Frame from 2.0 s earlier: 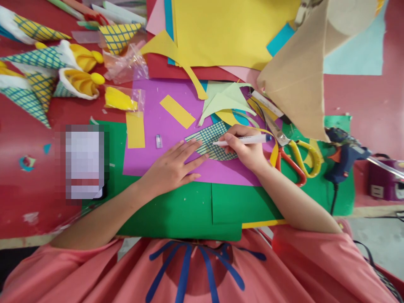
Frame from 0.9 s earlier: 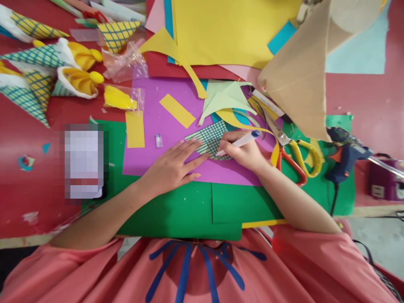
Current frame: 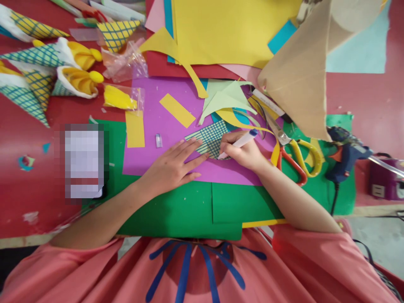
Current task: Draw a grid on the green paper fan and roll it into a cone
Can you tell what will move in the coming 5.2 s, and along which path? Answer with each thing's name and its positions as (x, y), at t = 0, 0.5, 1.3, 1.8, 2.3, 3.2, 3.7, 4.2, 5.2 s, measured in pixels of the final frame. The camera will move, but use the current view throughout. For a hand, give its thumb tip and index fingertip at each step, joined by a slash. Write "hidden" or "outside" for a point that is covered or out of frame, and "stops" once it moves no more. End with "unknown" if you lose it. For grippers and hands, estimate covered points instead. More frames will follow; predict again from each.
green paper fan with grid: (213, 140) (223, 155) (223, 154) (223, 155) (223, 154) (219, 146) (218, 145) (215, 141) (215, 140)
left hand: (198, 172)/(208, 155) (201, 182)/(214, 166) (201, 177)/(209, 162) (201, 177)/(208, 162) (201, 177)/(208, 163) (198, 172)/(207, 156) stops
right hand: (221, 146)/(227, 156) (221, 135)/(220, 142) (215, 139)/(216, 147) (215, 139)/(215, 146) (217, 141)/(219, 151) (216, 139)/(217, 147) (217, 141)/(220, 151) (216, 139)/(220, 149) (219, 142)/(226, 153)

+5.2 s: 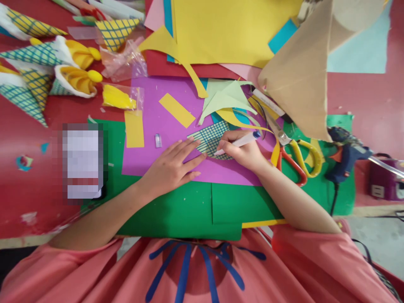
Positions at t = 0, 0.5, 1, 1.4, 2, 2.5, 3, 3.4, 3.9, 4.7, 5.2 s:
white marker pen: (237, 144) (236, 145) (247, 139) (235, 142) (232, 142) (233, 142) (246, 143) (233, 142) (234, 144) stops
green paper fan with grid: (215, 141) (215, 141) (221, 147) (224, 155) (224, 155) (224, 155) (221, 149) (221, 149) (221, 149) (219, 144) (219, 144)
left hand: (197, 172)/(207, 155) (197, 171)/(206, 156) (198, 175)/(209, 159) (200, 179)/(211, 164) (200, 177)/(207, 162) (200, 177)/(208, 162) (198, 175)/(207, 158) (199, 173)/(205, 157) stops
right hand: (219, 142)/(225, 153) (219, 145)/(229, 156) (234, 127)/(222, 136) (214, 140)/(213, 142) (211, 140)/(209, 143) (212, 140)/(210, 144) (224, 135)/(219, 136) (211, 141)/(212, 144) (213, 142)/(215, 148) stops

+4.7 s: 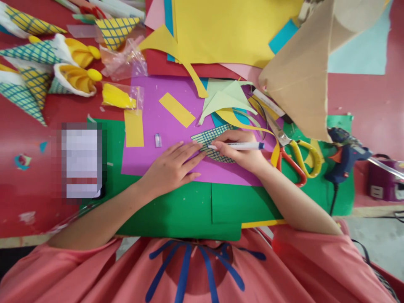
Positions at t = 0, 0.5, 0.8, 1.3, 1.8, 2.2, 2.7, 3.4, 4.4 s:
white marker pen: (236, 146) (234, 145) (236, 145) (236, 144) (236, 145) (236, 147) (250, 135) (232, 142) (231, 142)
green paper fan with grid: (219, 144) (219, 144) (219, 144) (219, 144) (219, 144) (219, 144) (220, 143) (225, 155) (225, 155)
right hand: (214, 146)/(214, 148) (214, 143)/(215, 149) (214, 144)/(218, 153) (215, 144)/(219, 153) (216, 145)/(222, 155) (216, 149)/(224, 158) (229, 128)/(225, 139) (212, 141)/(211, 143) (211, 141)/(210, 143)

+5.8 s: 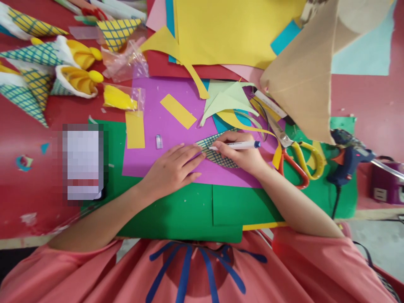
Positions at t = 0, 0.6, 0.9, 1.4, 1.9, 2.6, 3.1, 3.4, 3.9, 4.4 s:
green paper fan with grid: (223, 150) (223, 150) (223, 150) (223, 150) (223, 150) (224, 150) (225, 151) (228, 159) stops
right hand: (214, 145)/(214, 149) (214, 145)/(216, 150) (215, 145)/(218, 153) (216, 146)/(220, 155) (216, 148)/(224, 157) (214, 143)/(214, 147) (217, 136)/(214, 145) (208, 137)/(214, 144) (212, 134)/(217, 144) (211, 136)/(216, 147)

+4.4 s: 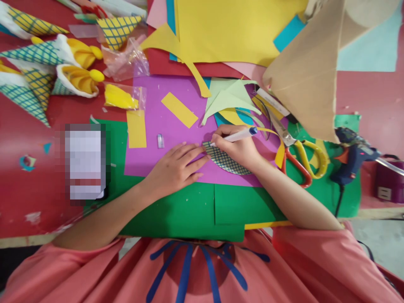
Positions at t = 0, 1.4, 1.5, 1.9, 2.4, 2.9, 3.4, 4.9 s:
white marker pen: (234, 137) (233, 140) (234, 139) (240, 138) (234, 145) (233, 145) (239, 141) (230, 139)
right hand: (213, 135)/(218, 146) (212, 139)/(218, 149) (213, 140)/(219, 150) (216, 136)/(221, 147) (214, 143)/(218, 152) (213, 146)/(220, 156) (215, 142)/(221, 152) (211, 135)/(212, 143)

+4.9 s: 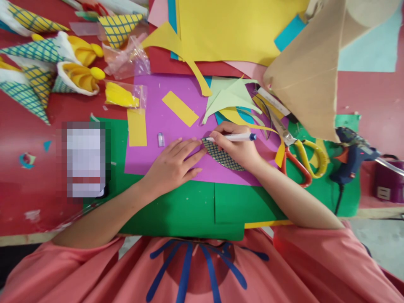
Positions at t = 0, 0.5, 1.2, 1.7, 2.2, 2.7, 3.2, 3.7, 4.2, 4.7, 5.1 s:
white marker pen: (231, 138) (232, 137) (232, 140) (237, 136) (252, 126) (258, 127) (232, 148) (222, 151) (218, 156) (216, 158) (206, 158)
clear pen cap: (161, 139) (161, 139) (161, 139) (161, 139) (161, 136) (180, 149) (190, 150) (189, 154) (192, 158) (191, 159) (176, 161)
left hand: (198, 167)/(207, 150) (199, 167)/(206, 148) (199, 167)/(205, 145) (199, 167)/(206, 146) (166, 144)/(176, 133) (184, 151)/(181, 146) (190, 155)/(187, 150) (190, 157)/(188, 151) (191, 163)/(189, 157) (190, 164)/(189, 160) (188, 158)/(192, 154)
right hand: (212, 133)/(213, 142) (212, 134)/(216, 143) (213, 139)/(216, 149) (216, 133)/(219, 144) (245, 107)/(228, 128) (275, 115)/(242, 117) (235, 143)/(231, 144) (227, 152)/(227, 146) (224, 156)/(224, 154) (222, 160)/(223, 156) (223, 165)/(221, 142)

